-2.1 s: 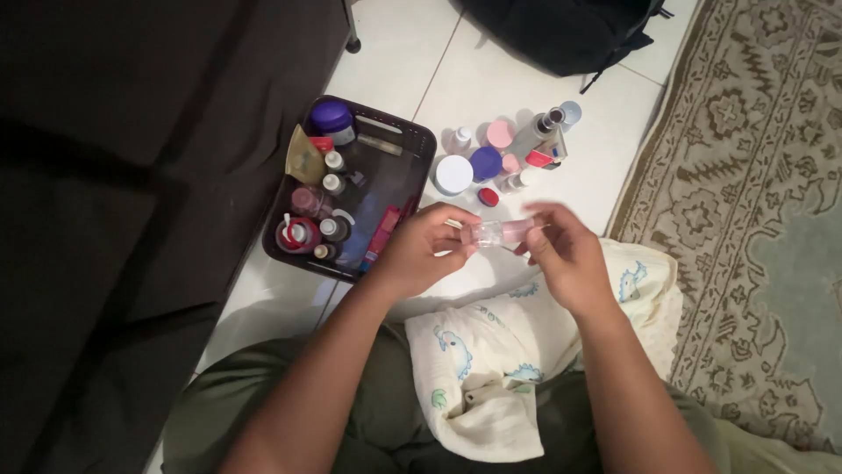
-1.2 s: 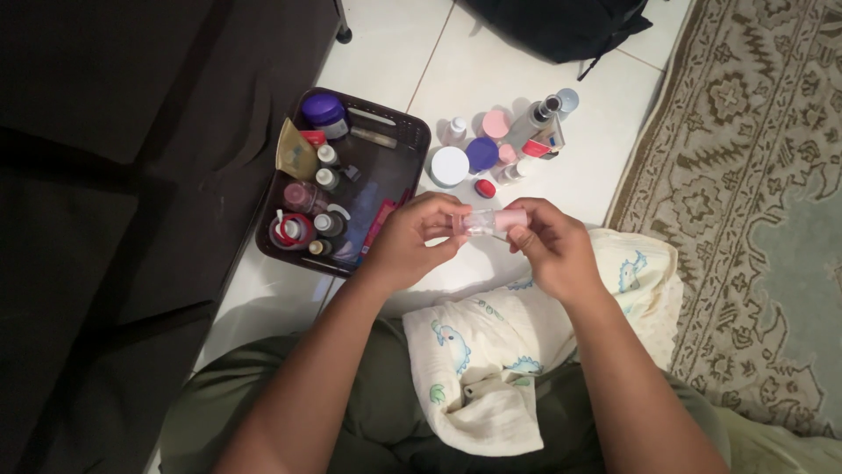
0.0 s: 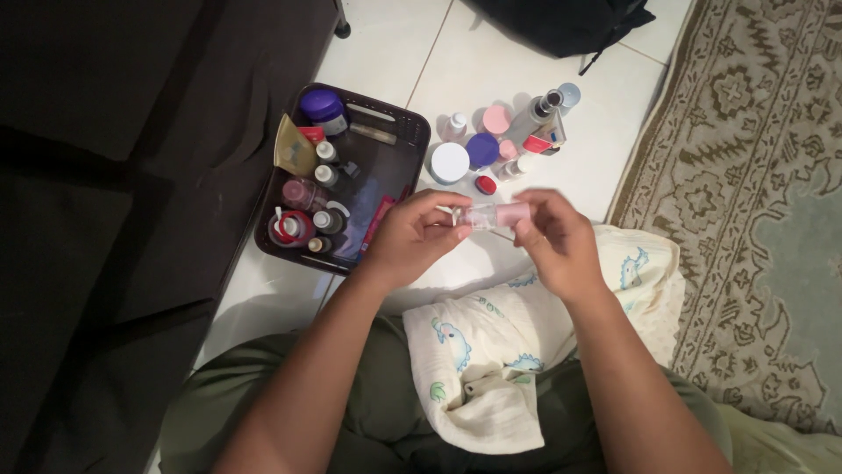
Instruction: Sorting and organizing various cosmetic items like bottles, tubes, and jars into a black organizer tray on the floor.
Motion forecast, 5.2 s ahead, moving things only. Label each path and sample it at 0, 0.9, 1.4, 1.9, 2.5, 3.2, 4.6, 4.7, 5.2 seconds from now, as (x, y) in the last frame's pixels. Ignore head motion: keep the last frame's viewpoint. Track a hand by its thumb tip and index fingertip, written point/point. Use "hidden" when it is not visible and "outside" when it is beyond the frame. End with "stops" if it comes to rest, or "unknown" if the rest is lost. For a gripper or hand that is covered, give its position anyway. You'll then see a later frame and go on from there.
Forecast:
small clear bottle with pink cap: (493, 216) (492, 216) (498, 217) (563, 186) (555, 195) (545, 174) (541, 162) stops
black organizer tray: (342, 179) (342, 179) (342, 179) (342, 179) (361, 194) stops
magenta tube with blue cap: (378, 219) (378, 219) (378, 219) (378, 219) (378, 219) (378, 219) (378, 219) (378, 219) (411, 214)
left hand: (467, 234)/(468, 201) (467, 235)/(465, 205) (470, 233)/(471, 210) (424, 218)/(413, 185) (428, 239)/(420, 208) (411, 214)/(393, 229) (407, 248)/(404, 224) (405, 248)/(404, 224) (416, 245)/(393, 220)
right hand: (521, 216)/(515, 204) (530, 196)/(506, 230) (487, 235)/(509, 181) (542, 196)/(575, 173) (541, 205)/(556, 187) (545, 196)/(562, 166) (523, 207)/(525, 202) (517, 199)/(522, 204) (673, 437)/(586, 473)

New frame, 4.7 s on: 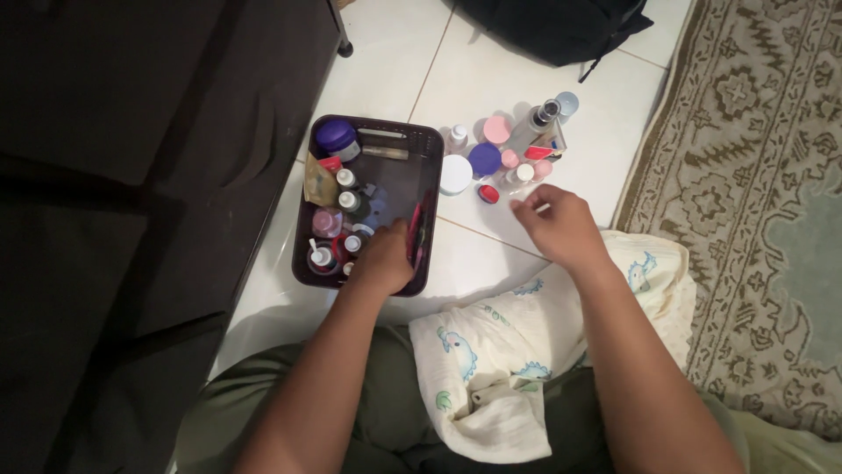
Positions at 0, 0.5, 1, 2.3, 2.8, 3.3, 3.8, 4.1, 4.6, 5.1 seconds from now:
magenta tube with blue cap: (416, 224) (411, 225) (481, 219) (559, 202) (577, 179) (573, 172) (569, 169) stops
pink nail clipper: hidden hidden hidden hidden hidden hidden hidden hidden (416, 213) (455, 228)
left hand: (409, 258)/(407, 234) (419, 255)/(397, 230) (459, 245)/(462, 205) (439, 218)/(440, 210) (426, 221)/(429, 218) (412, 234)/(415, 229) (419, 255)/(418, 254) (420, 253)/(418, 249) (411, 219)/(412, 201) (459, 238)/(452, 206)
right hand: (517, 207)/(523, 212) (657, 441)/outside (527, 230)/(523, 210) (584, 185)/(582, 185) (594, 182)/(596, 173) (592, 177)/(592, 169) (583, 176)/(599, 150) (586, 172)/(606, 140) (562, 190)/(573, 160) (482, 270)/(482, 231)

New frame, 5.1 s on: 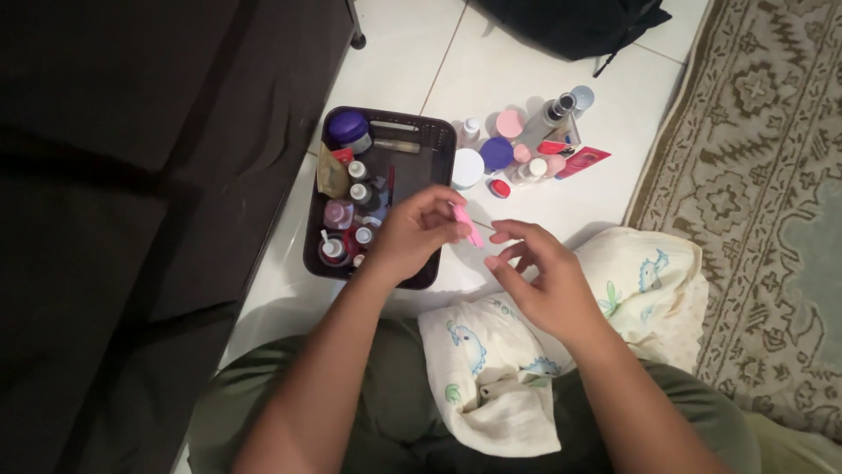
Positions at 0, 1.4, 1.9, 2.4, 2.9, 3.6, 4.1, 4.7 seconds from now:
pink nail clipper: (466, 222) (488, 215) (483, 220) (481, 223) (480, 228) (473, 230) (474, 224) (531, 203)
left hand: (469, 232)/(463, 201) (464, 222)/(460, 206) (464, 218)/(461, 214) (472, 224)/(467, 221) (464, 223)/(464, 216) (473, 244)/(472, 222) (465, 231)/(463, 203) (434, 206)/(435, 196)
right hand: (492, 264)/(493, 225) (504, 224)/(520, 211) (505, 219)/(499, 200) (503, 220)/(488, 205) (491, 231)/(482, 200) (476, 238)/(475, 217) (478, 246)/(476, 220) (539, 220)/(541, 201)

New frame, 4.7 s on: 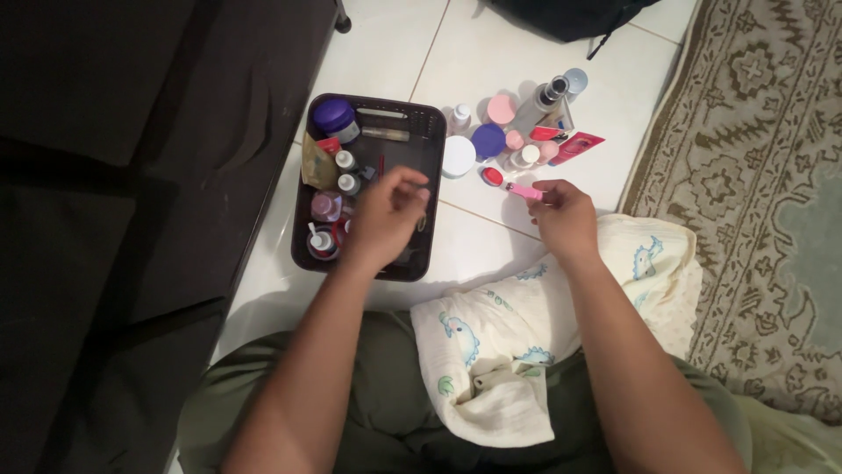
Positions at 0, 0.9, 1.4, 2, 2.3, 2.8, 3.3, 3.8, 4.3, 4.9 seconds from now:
pale yellow dropper bottle: (355, 227) (355, 227) (355, 227) (355, 227) hidden hidden hidden (387, 211) (459, 216) (531, 180)
black cosmetic pencil with red cap: (382, 167) (382, 167) (382, 167) (373, 186) (397, 188) (392, 173) stops
left hand: (425, 197)/(426, 186) (364, 211)/(357, 220) (412, 253)/(411, 239) (416, 246)/(402, 231) (398, 225)/(400, 212) (362, 219)/(365, 215) (371, 224)/(376, 223) (375, 204)/(377, 194) (436, 189)/(440, 196) (436, 199)/(436, 188)
right hand: (533, 209)/(535, 189) (524, 202)/(524, 189) (496, 219)/(484, 210) (492, 222)/(482, 215) (492, 222)/(484, 212) (494, 223)/(484, 213) (493, 223)/(484, 212) (500, 215)/(488, 205) (461, 241)/(460, 194) (521, 200)/(535, 173)

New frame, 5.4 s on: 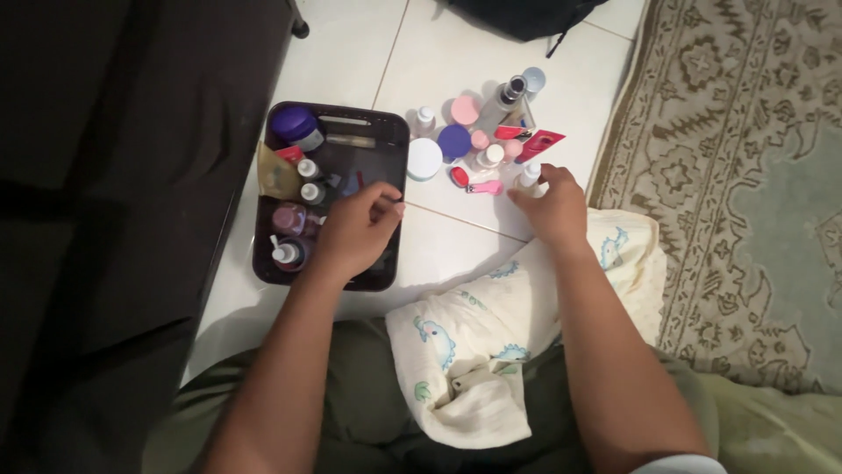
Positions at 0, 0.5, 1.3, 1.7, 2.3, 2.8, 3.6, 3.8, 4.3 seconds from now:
large beige tube: (276, 174) (276, 174) (276, 174) (262, 164) (384, 198) (457, 229) (590, 164) (598, 161) (569, 156)
left hand: (400, 211)/(400, 200) (395, 211)/(398, 202) (273, 197)/(243, 171) (245, 175)/(244, 164) (336, 187)/(326, 177) (434, 219)/(427, 209) (410, 232)/(409, 221) (408, 234)/(409, 223) (401, 231)/(402, 230)
right hand: (514, 195)/(532, 175) (513, 190)/(528, 167) (523, 186)/(546, 166) (469, 226)/(471, 213) (460, 265)/(463, 235) (461, 231)/(463, 213) (600, 166)/(604, 159) (620, 164)/(621, 160) (586, 161)/(577, 169)

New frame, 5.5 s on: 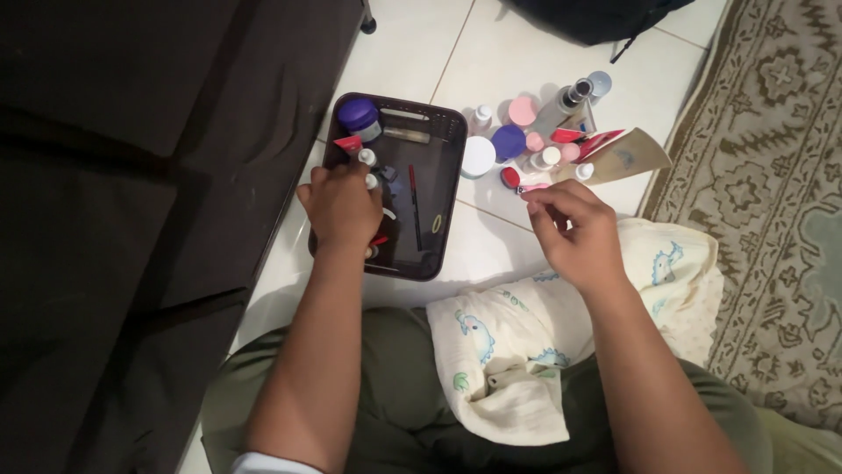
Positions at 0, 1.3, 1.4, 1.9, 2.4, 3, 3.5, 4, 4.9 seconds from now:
green dropper bottle: (372, 182) (492, 218) (491, 218) (505, 205) (549, 200) (509, 202) (496, 186) stops
left hand: (373, 189)/(367, 181) (481, 219)/(483, 201) (481, 217)/(482, 200) (475, 219)/(479, 194) (462, 215)/(467, 193) (461, 216)/(469, 198) (462, 218)/(468, 197) (408, 187)/(407, 169) (360, 203)/(345, 188)
right hand: (535, 205)/(526, 199) (490, 242)/(488, 201) (490, 241)/(490, 203) (501, 227)/(509, 185) (540, 214)/(553, 191) (507, 216)/(513, 189) (501, 208)/(508, 172) (500, 219)/(503, 191) (548, 259)/(545, 237)

